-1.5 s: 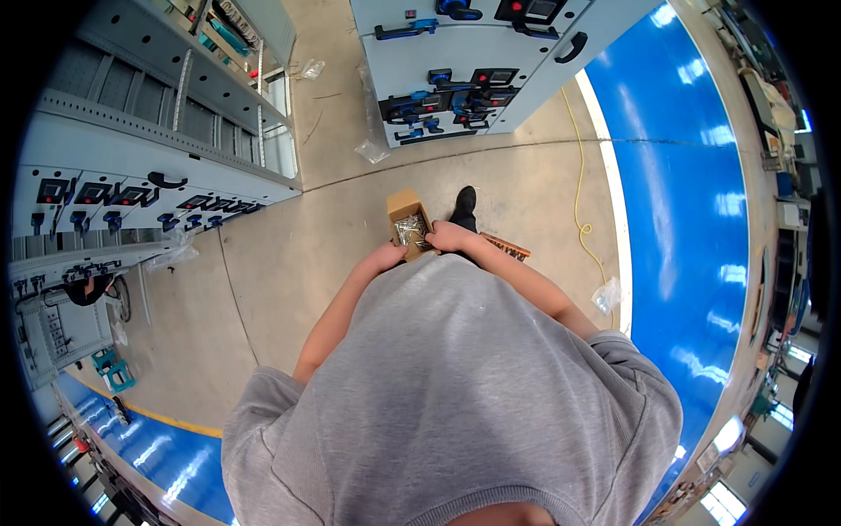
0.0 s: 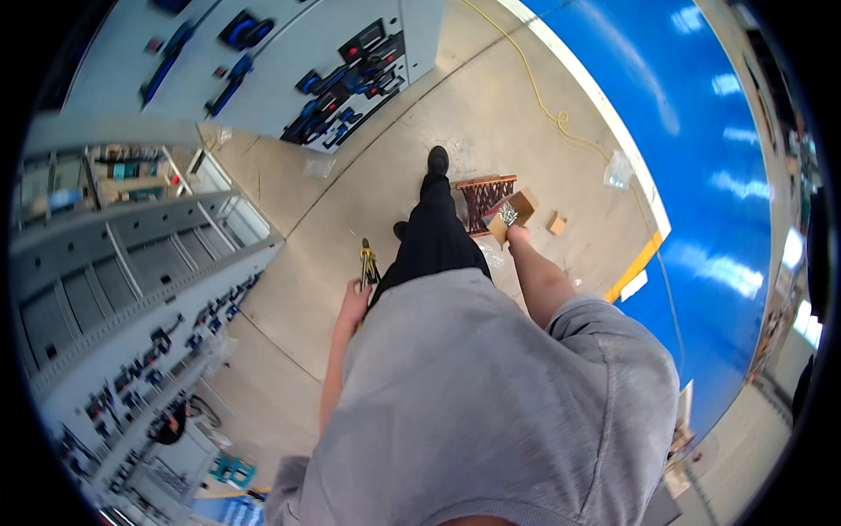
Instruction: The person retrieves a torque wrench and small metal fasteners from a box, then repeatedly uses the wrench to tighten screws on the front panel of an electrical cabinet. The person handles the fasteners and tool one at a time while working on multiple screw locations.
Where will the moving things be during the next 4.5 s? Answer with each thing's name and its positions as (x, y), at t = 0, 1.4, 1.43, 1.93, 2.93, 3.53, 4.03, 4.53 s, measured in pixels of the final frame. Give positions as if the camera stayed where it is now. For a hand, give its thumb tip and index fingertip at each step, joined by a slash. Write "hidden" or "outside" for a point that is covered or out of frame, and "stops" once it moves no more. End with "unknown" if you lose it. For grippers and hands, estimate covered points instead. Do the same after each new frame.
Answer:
small cardboard box of rivets: (510, 214) (502, 204) (501, 204) (451, 272) (451, 272) (451, 272) hidden hidden
yellow two-handled rivet tool: (367, 259) (379, 217) (380, 211) (344, 225) (346, 243) (349, 251) (313, 250) (242, 222)
small silver rivet: hidden hidden hidden (338, 188) (318, 226) (320, 193) (322, 168) (199, 165)
left hand: (369, 284)/(360, 279) (371, 279)/(369, 277) (370, 277)/(368, 278) (337, 308)/(336, 323) (330, 335)/(326, 345) (334, 342)/(329, 351) (307, 344)/(307, 351) (228, 364)/(232, 366)
right hand: (513, 225)/(514, 226) (491, 190)/(490, 199) (487, 185)/(488, 194) (347, 181)/(341, 183) (318, 217)/(295, 204) (309, 266)/(288, 231) (358, 259)/(337, 225) (392, 104)/(405, 90)

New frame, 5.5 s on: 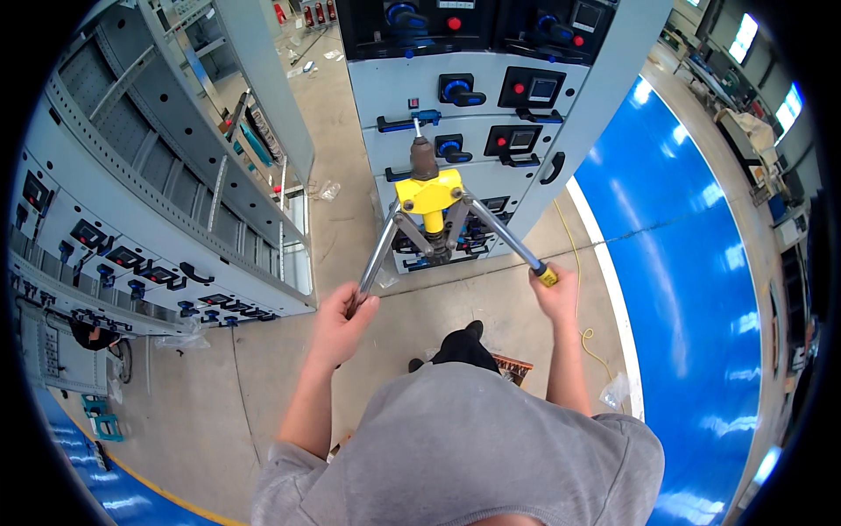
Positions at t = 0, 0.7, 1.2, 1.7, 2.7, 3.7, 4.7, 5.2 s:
yellow two-handled rivet tool: (428, 195) (486, 174) (506, 151) (544, 149) (397, 133) (411, 49) (405, 25) (417, 21)
small silver rivet: (418, 129) (491, 125) (515, 102) (575, 98) (389, 75) (406, 6) outside outside
blue-filmed metal nameplate: hidden hidden hidden hidden (368, 19) outside stops
left hand: (373, 300)/(360, 311) (415, 223)/(415, 226) (408, 125)/(417, 134) (406, 51)/(388, 54) (346, 32)/(348, 28) outside outside/(356, 3) outside/(346, 3)
right hand: (536, 274)/(546, 278) (541, 251)/(555, 262) (554, 212)/(566, 222) (549, 217)/(561, 230) (500, 199)/(516, 206) (517, 167)/(533, 177) (591, 100)/(622, 117) (613, 62)/(639, 80)

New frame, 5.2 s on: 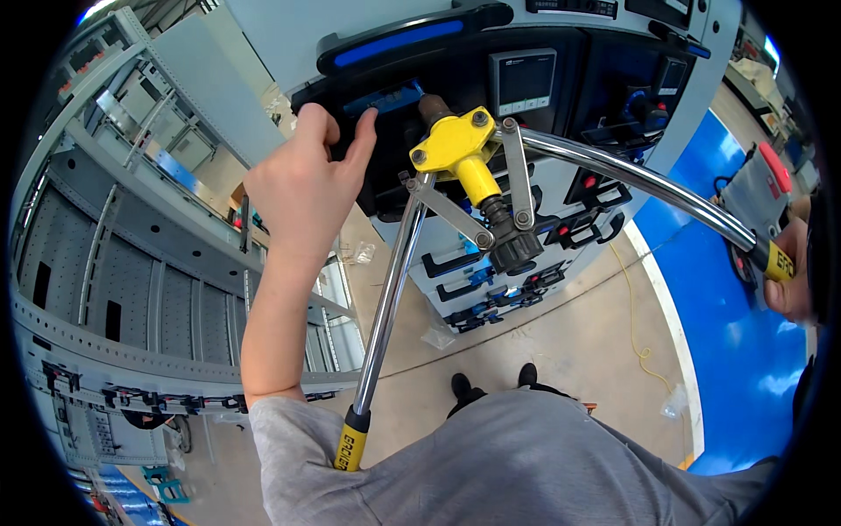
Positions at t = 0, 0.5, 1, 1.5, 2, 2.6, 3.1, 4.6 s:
yellow two-handled rivet tool: (456, 145) (464, 153) (462, 142) (471, 169) (492, 198) (468, 158) (480, 160) (373, 169)
small silver rivet: (419, 88) (421, 89) (422, 90) (429, 101) (427, 98) (424, 93) (424, 87) (330, 121)
blue-filmed metal nameplate: (384, 101) (395, 115) (398, 117) (406, 131) (412, 153) (403, 125) (422, 128) (335, 153)
left hand: (369, 118)/(330, 151) (392, 332)/(413, 341) (306, 321)/(317, 362) (348, 340)/(358, 374) (340, 338)/(350, 371) (373, 341)/(382, 365) (347, 389)/(361, 411) (305, 353)/(320, 384)
right hand: (759, 288)/(772, 299) (777, 310)/(786, 322) unknown

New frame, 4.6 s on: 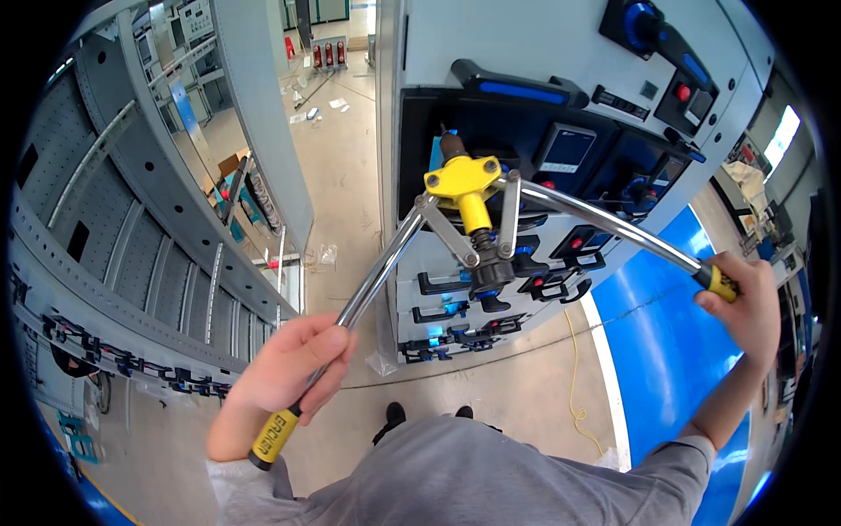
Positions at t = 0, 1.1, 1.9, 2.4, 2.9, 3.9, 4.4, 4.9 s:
yellow two-handled rivet tool: (464, 180) (652, 200) hidden hidden hidden hidden hidden (689, 14)
small silver rivet: (443, 128) (651, 149) hidden hidden hidden hidden hidden hidden
blue-filmed metal nameplate: (436, 155) (644, 168) hidden hidden hidden outside hidden outside
left hand: (339, 328)/(342, 364) (573, 295)/(561, 321) outside/(556, 33) outside/(596, 38) outside/(600, 15) unknown
right hand: (692, 304)/(717, 276) (726, 321)/(744, 322) (786, 163)/(797, 182) (792, 159)/(802, 183) unknown

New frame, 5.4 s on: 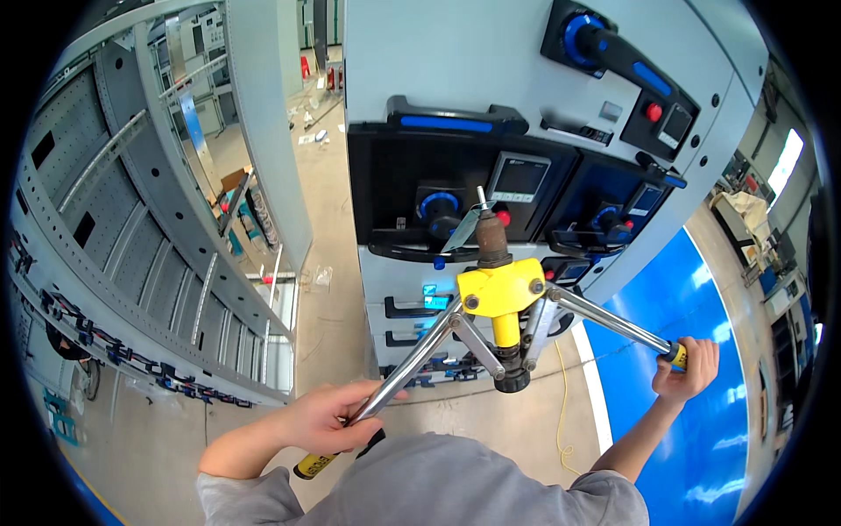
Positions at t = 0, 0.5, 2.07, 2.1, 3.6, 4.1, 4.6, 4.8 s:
yellow two-handled rivet tool: (501, 289) (466, 239) (459, 198) (455, 197) (512, 206) (528, 201) (538, 185) (528, 194)
small silver rivet: (481, 196) (445, 171) (444, 155) (440, 153) hidden hidden hidden hidden
blue-filmed metal nameplate: (461, 230) (436, 194) (425, 142) (419, 141) (448, 183) (452, 188) (453, 176) (449, 177)
left hand: (374, 425)/(402, 390) (347, 389)/(375, 359) (113, 369)/(140, 387) (109, 356)/(133, 371) (442, 215)/(433, 218) (440, 208)/(441, 220) (445, 204)/(444, 213) (439, 208)/(439, 216)
right hand: (659, 349)/(683, 339) (633, 319)/(659, 312) (685, 312)/(720, 322) (683, 305)/(719, 312) (686, 248)/(732, 252) (720, 217)/(766, 210) (751, 224)/(782, 219) (746, 273)/(775, 272)

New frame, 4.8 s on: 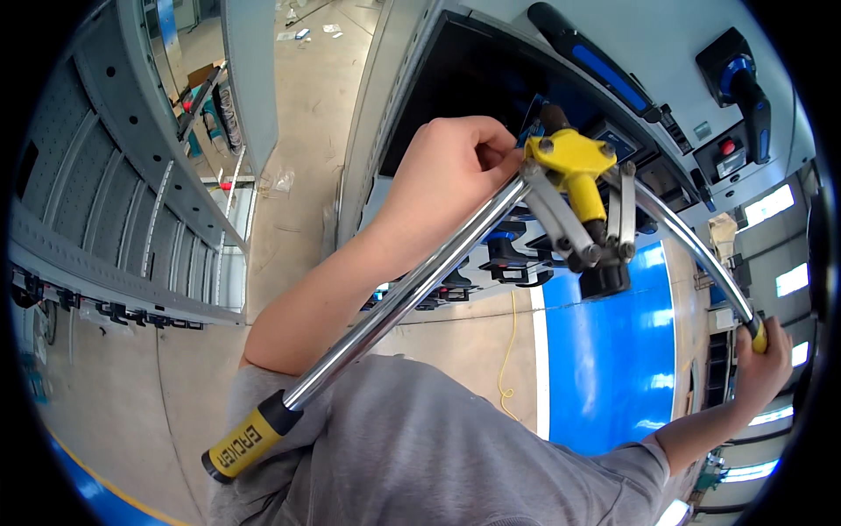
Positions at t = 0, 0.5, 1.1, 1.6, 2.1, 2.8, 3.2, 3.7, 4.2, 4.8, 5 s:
yellow two-handled rivet tool: (570, 156) (535, 212) (530, 184) (509, 166) (547, 154) (567, 169) (597, 159) (756, 375) (747, 431) (734, 381) (732, 405)
small silver rivet: hidden (531, 142) (525, 111) hidden hidden hidden hidden hidden hidden hidden hidden
blue-filmed metal nameplate: (530, 124) (508, 134) (504, 98) (497, 107) (583, 93) (563, 50) (756, 155) (730, 429) stops
left hand: (520, 162)/(513, 170) (482, 127)/(469, 127) (477, 104)/(468, 98) (451, 139)/(418, 118) (138, 519)/(148, 479) (94, 430)/(132, 419) outside unknown
right hand: (748, 327)/(766, 337) (680, 383)/(705, 406) (674, 349)/(699, 371) (677, 348)/(713, 372) (682, 347)/(719, 365) (743, 321)/(734, 313) (755, 349)/(759, 343) (756, 417)/(729, 429) outside (732, 412)/(707, 416) (681, 490)/(652, 487)

